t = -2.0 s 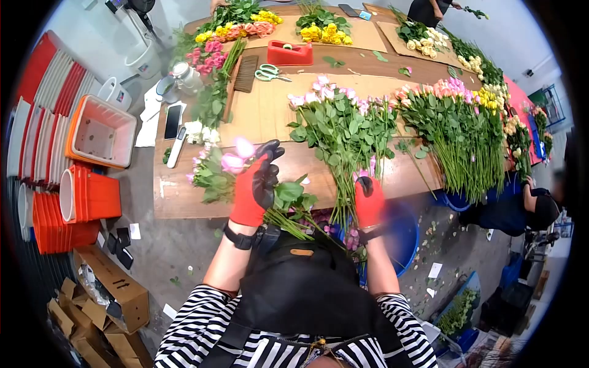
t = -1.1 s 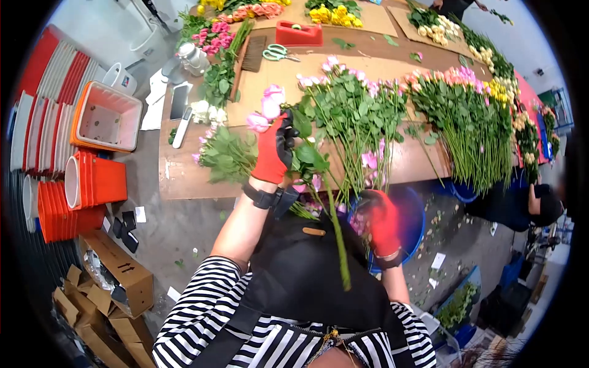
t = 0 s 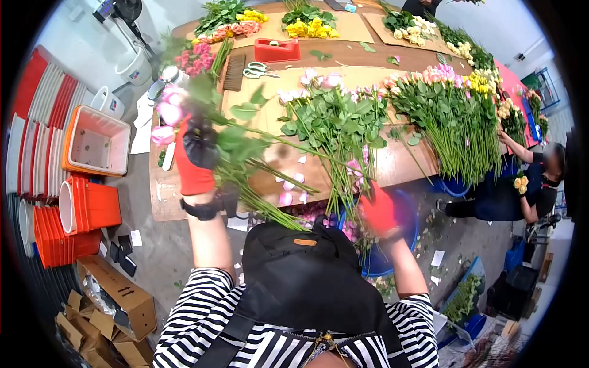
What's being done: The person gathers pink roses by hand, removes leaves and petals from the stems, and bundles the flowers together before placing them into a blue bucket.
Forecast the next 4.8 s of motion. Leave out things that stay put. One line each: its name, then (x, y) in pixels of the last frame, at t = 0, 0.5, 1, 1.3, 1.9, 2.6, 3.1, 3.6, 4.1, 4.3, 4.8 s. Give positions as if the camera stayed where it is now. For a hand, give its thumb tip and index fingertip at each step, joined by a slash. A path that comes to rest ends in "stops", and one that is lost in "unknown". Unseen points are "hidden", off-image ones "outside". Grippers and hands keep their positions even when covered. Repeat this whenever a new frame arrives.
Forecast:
bunch of pink roses: (221, 143) (294, 158) (306, 183) (315, 190) (318, 185) (317, 184) (310, 182) (310, 182) (312, 184) (306, 181) (315, 188)
left hand: (188, 118)/(193, 107) (288, 170)/(289, 151) (300, 191)/(305, 179) (324, 205)/(322, 183) (320, 208)/(323, 198) (319, 205)/(323, 197) (320, 203)/(320, 194) (315, 202)/(317, 194) (320, 204)/(323, 195) (313, 200)/(319, 191) (328, 198)/(316, 177)
right hand: (362, 200)/(370, 184) (328, 211)/(341, 175) (362, 194)/(372, 166) (337, 189)/(355, 169) (362, 176)/(356, 164) (348, 180)/(354, 166) (358, 186)/(370, 162) (355, 177)/(356, 161) (339, 183)/(344, 172) (350, 177)/(350, 165) (335, 188)/(349, 175)

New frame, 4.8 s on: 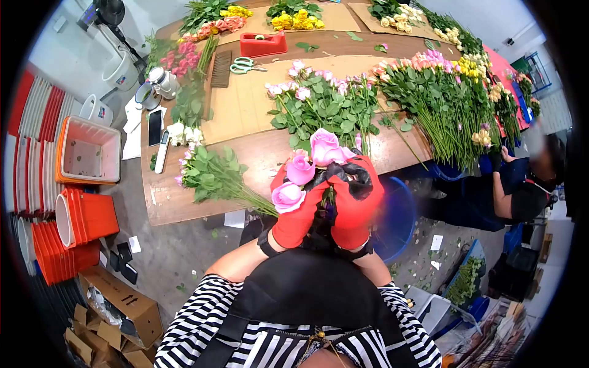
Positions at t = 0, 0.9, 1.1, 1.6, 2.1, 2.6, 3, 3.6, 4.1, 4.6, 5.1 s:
bunch of pink roses: (311, 179) (310, 177) (309, 179) (307, 182) (302, 181) (298, 177) (235, 174) (216, 179) (244, 182) (261, 152) (304, 175)
left hand: (324, 189)/(311, 168) (318, 184)/(318, 170) (318, 192)/(318, 179) (314, 187)/(318, 167) (311, 187)/(317, 179) (306, 187)/(310, 175) (207, 144)/(222, 132) (187, 167)/(194, 155) (230, 156)/(232, 144) (241, 133)/(255, 119) (310, 194)/(314, 183)
right hand: (332, 179)/(345, 164) (334, 175)/(349, 149) (343, 168)/(348, 149) (331, 191)/(331, 151) (323, 177)/(337, 153) (357, 168)/(360, 147) (307, 219)/(305, 184) (275, 220)/(271, 199) (312, 160)/(320, 153) (326, 208)/(330, 201) (330, 182)/(350, 149)

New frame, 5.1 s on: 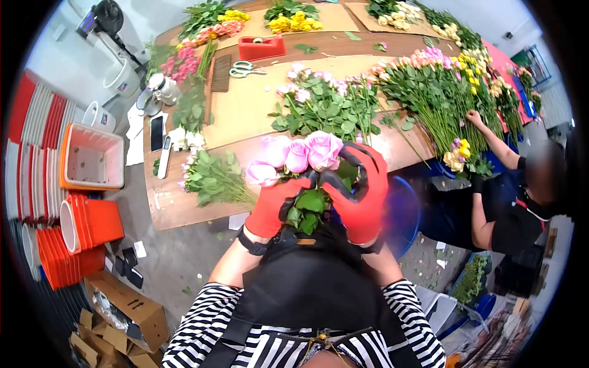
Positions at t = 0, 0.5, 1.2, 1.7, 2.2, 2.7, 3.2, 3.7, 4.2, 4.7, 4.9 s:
bunch of pink roses: (302, 177) (302, 183) (299, 183) (304, 182) (298, 180) (302, 183) (299, 185) (301, 182) (298, 181) (294, 181) (294, 186)
left hand: (309, 195)/(312, 185) (309, 202)/(307, 189) (313, 195)/(315, 180) (309, 194)/(311, 178) (301, 187)/(307, 172) (306, 191)/(316, 177) (305, 193)/(312, 177) (307, 195)/(311, 187) (312, 189)/(316, 182) (307, 194)/(306, 187) (313, 187)/(311, 173)
right hand: (328, 183)/(347, 149) (355, 170)/(360, 152) (323, 183)/(336, 173) (325, 167)/(344, 137) (379, 151)/(364, 137) (331, 165)/(342, 147) (373, 166)/(388, 140) (341, 168)/(346, 154) (325, 168)/(338, 151) (357, 156)/(363, 140) (321, 177)/(339, 157)

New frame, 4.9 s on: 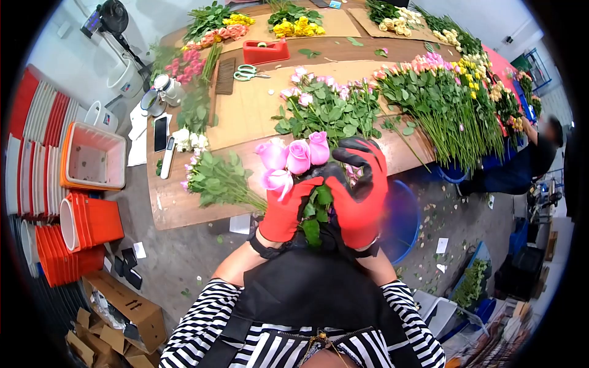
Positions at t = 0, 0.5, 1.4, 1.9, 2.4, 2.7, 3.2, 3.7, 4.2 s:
bunch of pink roses: (302, 179) (300, 181) (301, 175) (267, 165) (291, 147) (367, 117) (460, 89) (443, 85) (443, 85)
left hand: (317, 185)/(316, 171) (317, 180)/(299, 164) (313, 188)/(315, 172) (240, 130)/(256, 127) (296, 128)/(296, 106) (377, 180)/(375, 164) (358, 183)/(358, 178) (354, 185)/(354, 176) (318, 186)/(320, 178)
right hand: (326, 174)/(343, 155) (322, 177)/(339, 163) (331, 168)/(345, 151) (324, 225)/(338, 172) (364, 219)/(367, 195) (401, 200)/(411, 185) (462, 132)/(467, 129) (416, 140)/(420, 132) (351, 161)/(357, 151)

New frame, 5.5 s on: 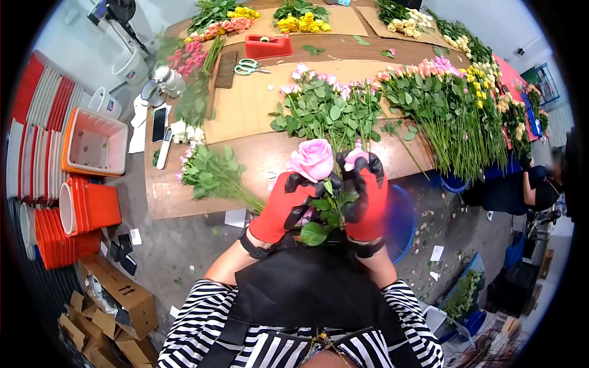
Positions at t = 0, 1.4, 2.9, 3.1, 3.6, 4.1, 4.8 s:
bunch of pink roses: (316, 184) (316, 175) (329, 188) (321, 181) (320, 186) (313, 175) (303, 178)
left hand: (309, 190)/(311, 175) (317, 180)/(313, 163) (323, 202)/(328, 176) (315, 189)/(320, 168) (313, 196)/(313, 160) (312, 171)/(306, 156) (300, 170)/(301, 153)
right hand: (346, 174)/(352, 156) (359, 168)/(359, 151) (353, 158)/(337, 150) (386, 160)/(371, 146) (332, 177)/(333, 153) (358, 165)/(368, 142) (357, 166)/(361, 151)

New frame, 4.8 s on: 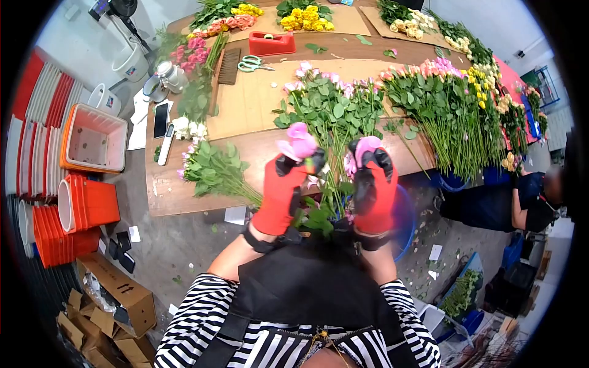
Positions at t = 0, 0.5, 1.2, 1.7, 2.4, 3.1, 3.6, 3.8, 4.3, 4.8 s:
bunch of pink roses: (308, 175) (259, 186) (264, 182) (271, 150) (290, 163) (313, 180) (312, 181) (312, 183) (304, 178) (309, 184)
left hand: (310, 165)/(311, 149) (245, 155)/(256, 145) (262, 154)/(266, 141) (269, 135)/(265, 113) (296, 170)/(297, 152) (320, 187)/(319, 166) (314, 186)/(315, 166) (315, 185)/(315, 166) (301, 181)/(304, 165) (309, 188)/(313, 175)
right hand: (364, 163)/(369, 148) (326, 170)/(336, 162) (342, 171)/(346, 169) (346, 197)/(351, 186) (358, 189)/(362, 169) (366, 157)/(352, 151) (339, 173)/(346, 154) (338, 174)/(347, 157) (359, 168)/(362, 150) (346, 170)/(346, 158)

